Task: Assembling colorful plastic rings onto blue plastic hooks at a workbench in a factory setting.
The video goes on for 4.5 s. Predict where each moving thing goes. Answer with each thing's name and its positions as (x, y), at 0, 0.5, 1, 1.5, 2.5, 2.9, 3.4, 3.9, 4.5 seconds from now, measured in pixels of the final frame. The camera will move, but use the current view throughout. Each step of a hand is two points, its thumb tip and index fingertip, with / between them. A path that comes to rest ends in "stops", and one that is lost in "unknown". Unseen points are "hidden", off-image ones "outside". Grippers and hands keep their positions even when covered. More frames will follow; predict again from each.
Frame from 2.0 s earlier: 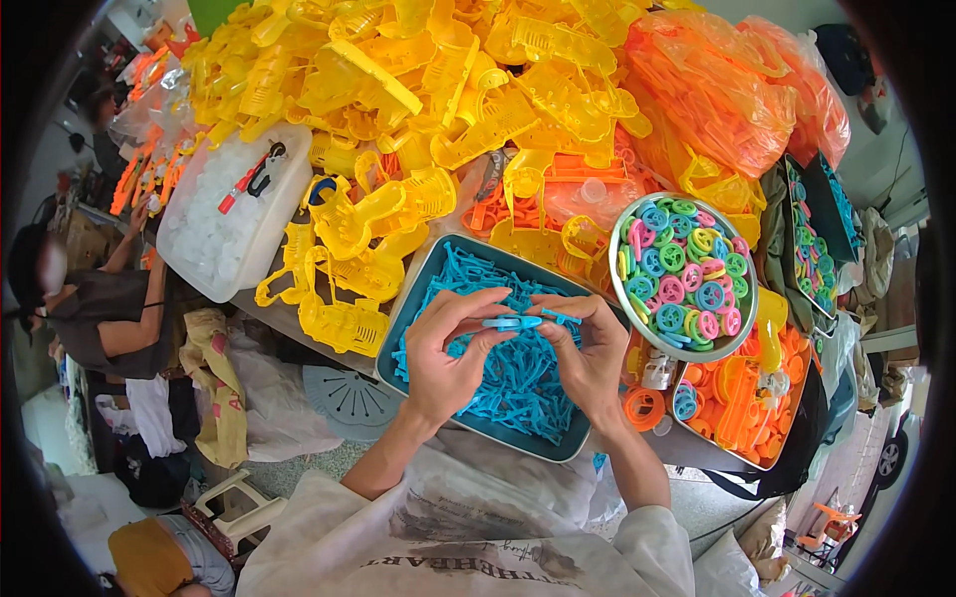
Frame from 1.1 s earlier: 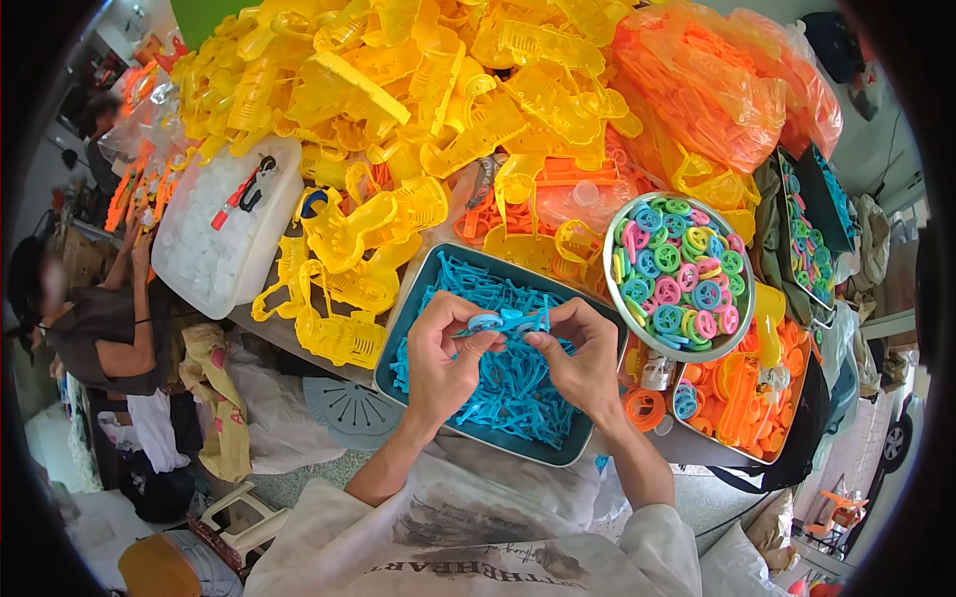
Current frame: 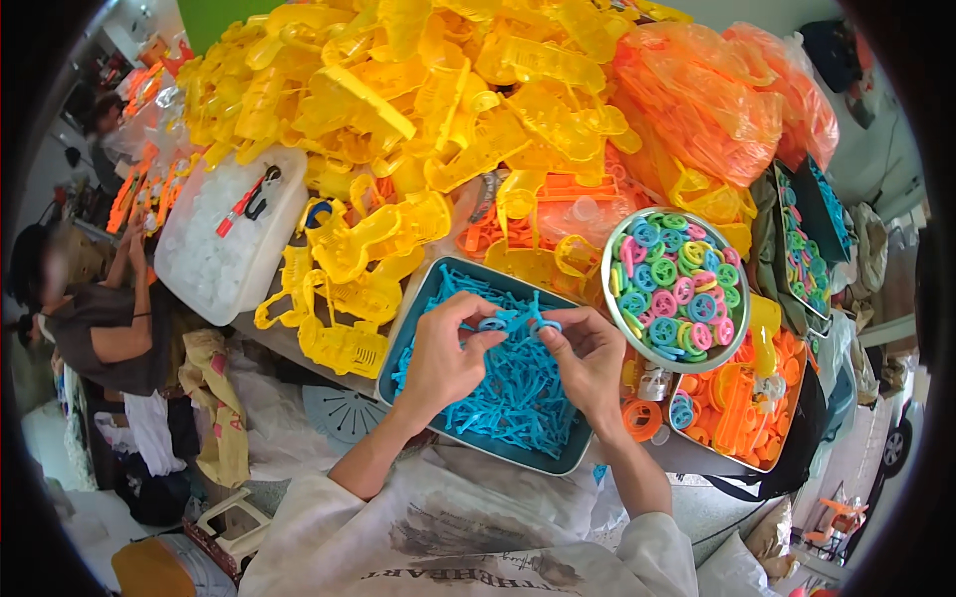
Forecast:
blue toy bicycle: (518, 321) (572, 221) stops
blue plastic bicycle frame: hidden hidden hidden hidden (521, 297) (522, 292) (523, 297) (523, 301) (505, 308)
left hand: (494, 334)/(497, 315) (531, 196)/(531, 169) (488, 334)/(490, 311) (464, 320)/(467, 285) (472, 317)/(476, 299) (472, 398)/(484, 367) (445, 356)/(452, 332) (455, 404)/(459, 384) (473, 346)/(470, 335)
right hand: (540, 330)/(544, 315) (552, 316)/(529, 313) (546, 313)/(533, 309) (511, 325)/(504, 300) (526, 315)/(524, 293) (533, 303)/(527, 284) unknown

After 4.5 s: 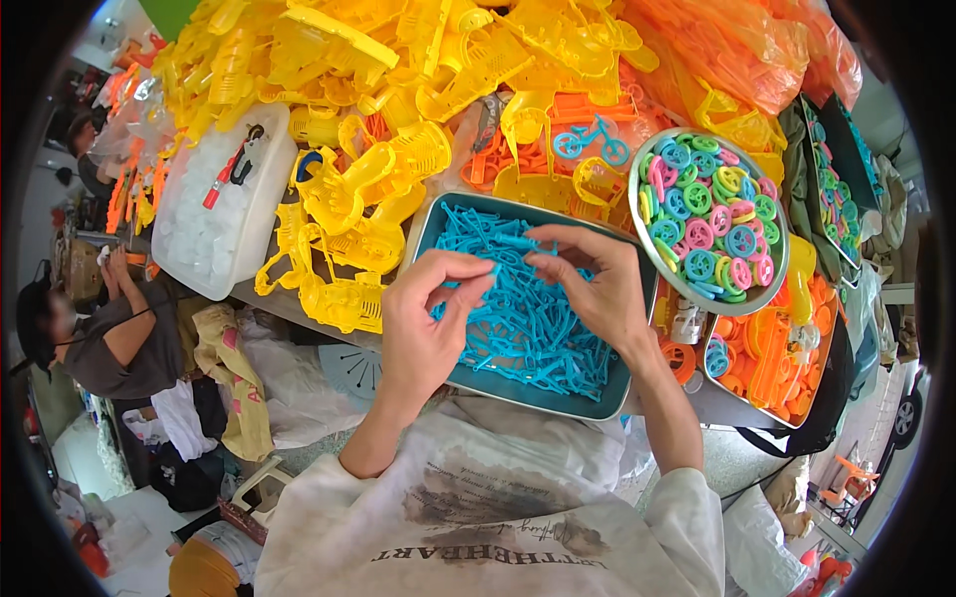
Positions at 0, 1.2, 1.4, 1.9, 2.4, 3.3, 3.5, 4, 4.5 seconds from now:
blue plastic bicycle frame: (521, 243) (535, 253) (541, 254) (539, 252) (538, 255) (548, 256) (547, 248) (547, 256) (533, 256)
left hand: (487, 288)/(483, 275) (522, 244)/(517, 250) (513, 252)/(516, 253) (508, 248)/(517, 251) (505, 249)/(512, 256) (536, 253)/(528, 262) (520, 261)/(524, 252) (520, 262)/(525, 254) (494, 263)/(511, 239)
right hand: (540, 257)/(533, 235) (550, 275)/(552, 271) (553, 273)/(551, 273) (553, 280)/(548, 273) (553, 279)/(546, 273) (564, 277)/(564, 270) (552, 272)/(559, 261) (553, 276)/(559, 269) (530, 272)/(528, 245)

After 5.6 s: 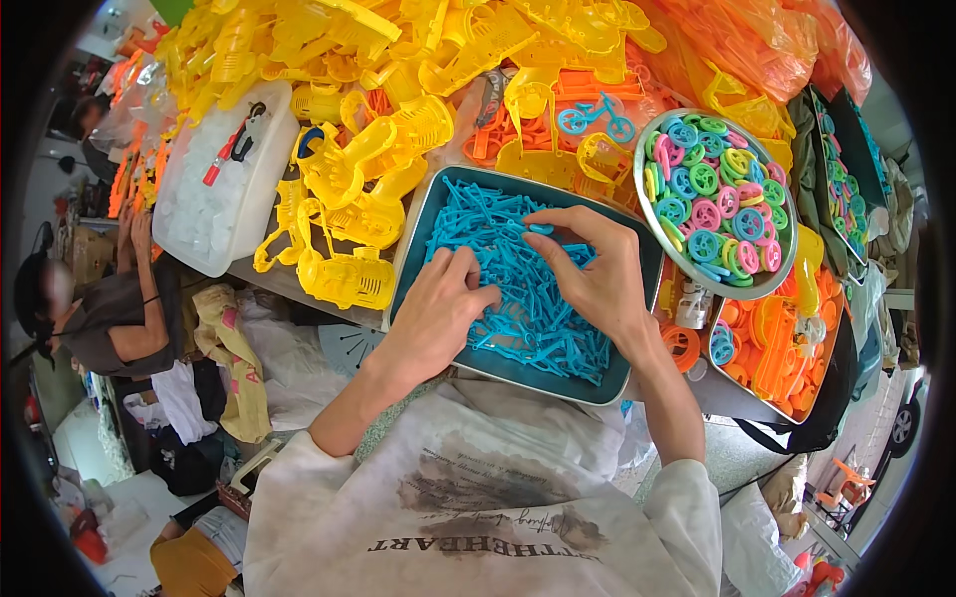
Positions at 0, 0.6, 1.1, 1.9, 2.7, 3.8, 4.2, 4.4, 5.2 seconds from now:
left hand: (470, 316)/(485, 303) (468, 308)/(474, 295) (498, 263)/(493, 250) (509, 239)/(504, 224) (508, 244)/(505, 235) (508, 248)/(506, 237) (511, 248)/(512, 234) (512, 256)/(512, 233) (495, 342)/(507, 325)
right hand: (534, 242)/(534, 219) (536, 237)/(536, 214) (543, 236)/(531, 220) (538, 237)/(531, 221) (540, 238)/(521, 232) (535, 241)/(517, 235) (530, 252)/(513, 262) (529, 254)/(510, 247) unknown

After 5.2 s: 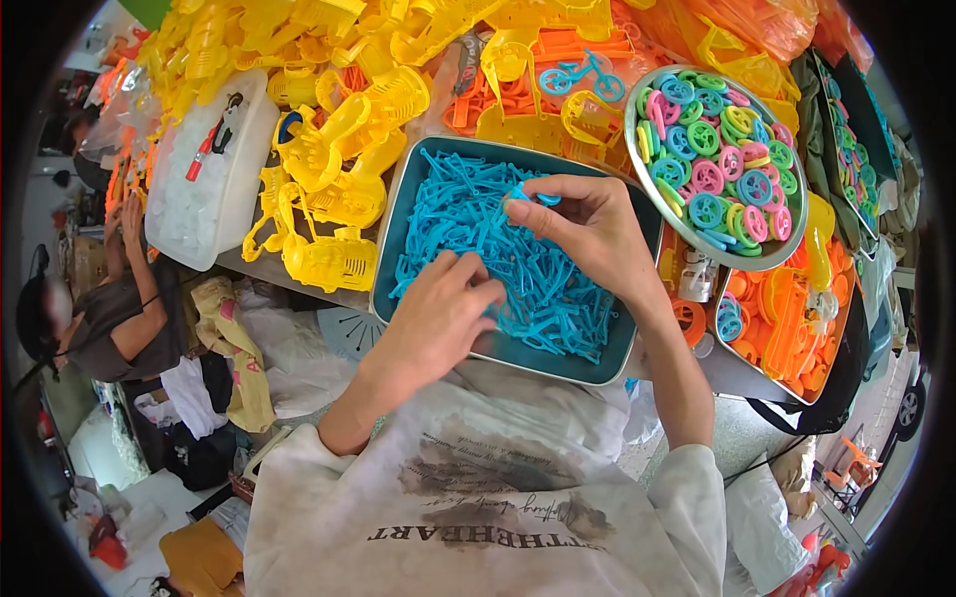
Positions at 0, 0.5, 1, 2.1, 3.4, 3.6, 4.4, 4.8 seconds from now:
blue plastic bicycle frame: (522, 205) (529, 201) (530, 205) (523, 237) (505, 199) (504, 205) (507, 232) (514, 243)
small blue plastic handlebar: hidden (471, 321) (483, 267) (507, 228) (501, 172) (498, 189) (487, 238) (487, 249)
left hand: (487, 320)/(498, 302) (465, 323)/(468, 318) (476, 281)/(475, 263) (501, 226)/(509, 220) (507, 233)/(501, 172) (492, 224)/(483, 193) (494, 238)/(524, 194) (487, 251)/(532, 208)

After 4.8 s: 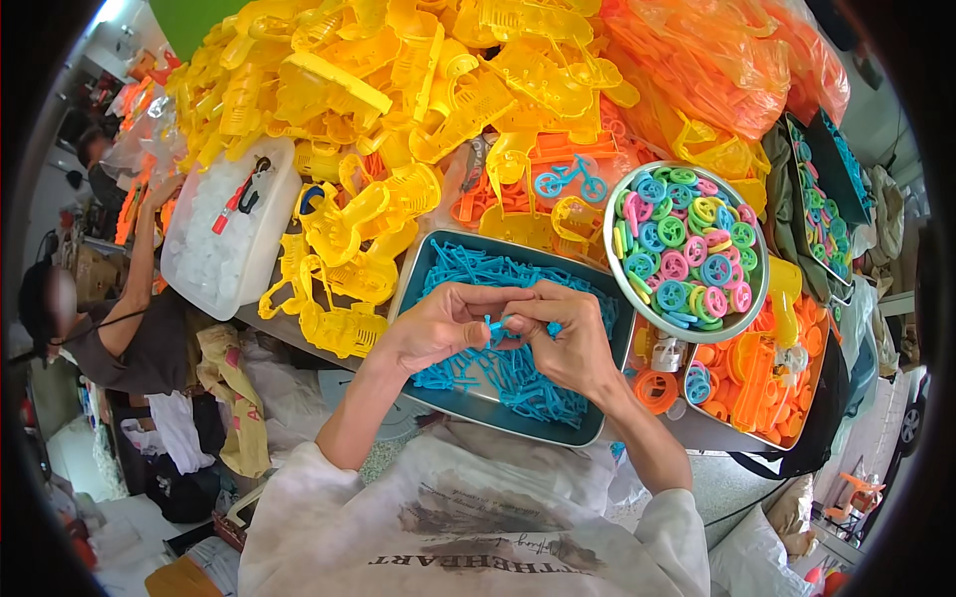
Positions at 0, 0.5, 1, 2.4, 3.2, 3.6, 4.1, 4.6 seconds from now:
blue plastic bicycle frame: (511, 325) (518, 323) (522, 288) hidden (534, 281) stops
small blue plastic handlebar: (488, 330) (495, 321) (512, 274) hidden hidden hidden hidden hidden
left hand: (490, 333)/(527, 294) (495, 324)/(528, 295) (501, 288)/(505, 268) (650, 279)/(654, 261) (488, 274)/(497, 258) (500, 278)/(504, 264) (508, 275)/(510, 268) (509, 276)/(514, 261)
right hand: (515, 322)/(505, 315) (524, 315)/(512, 311) (529, 289)/(519, 301) (498, 314)/(503, 258) (532, 288)/(537, 271) (529, 294)/(535, 278) (539, 295)/(543, 284) (531, 289)/(539, 280)

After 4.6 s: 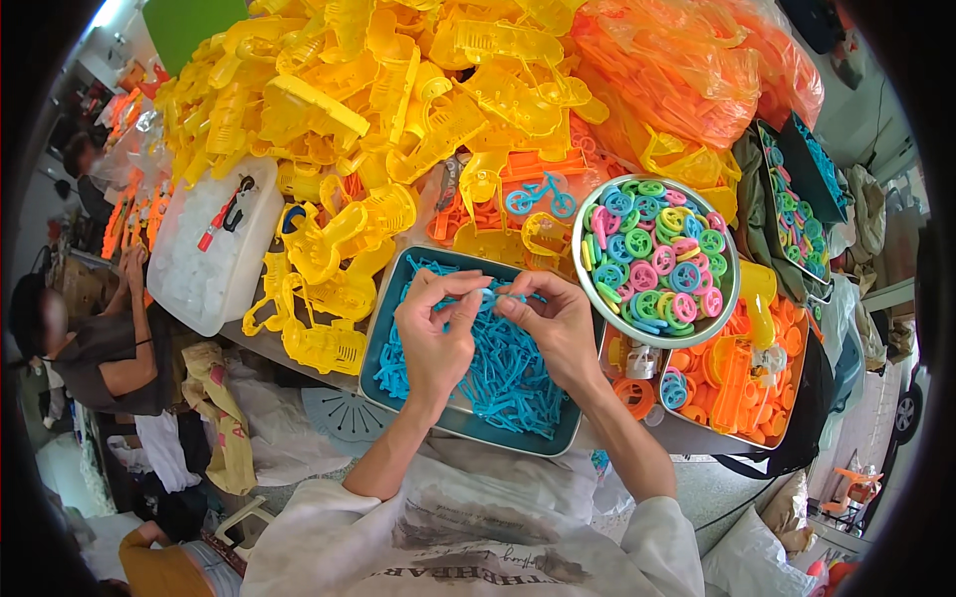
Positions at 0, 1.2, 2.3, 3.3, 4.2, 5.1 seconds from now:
blue plastic bicycle frame: (508, 297) (508, 301) (496, 295) (472, 307) hidden hidden
blue plastic wheel ring: (485, 298) (489, 297) (475, 296) (448, 313) hidden hidden
left hand: (479, 292)/(483, 278) (480, 298)/(486, 276) (462, 288)/(471, 278) (467, 309)/(462, 279) (608, 259)/(615, 234) (626, 266)/(646, 263)
right hand: (501, 304)/(508, 295) (505, 299)/(510, 298) (506, 300)/(505, 285) (472, 323)/(472, 288) (470, 323)/(470, 297) (470, 331)/(472, 298)

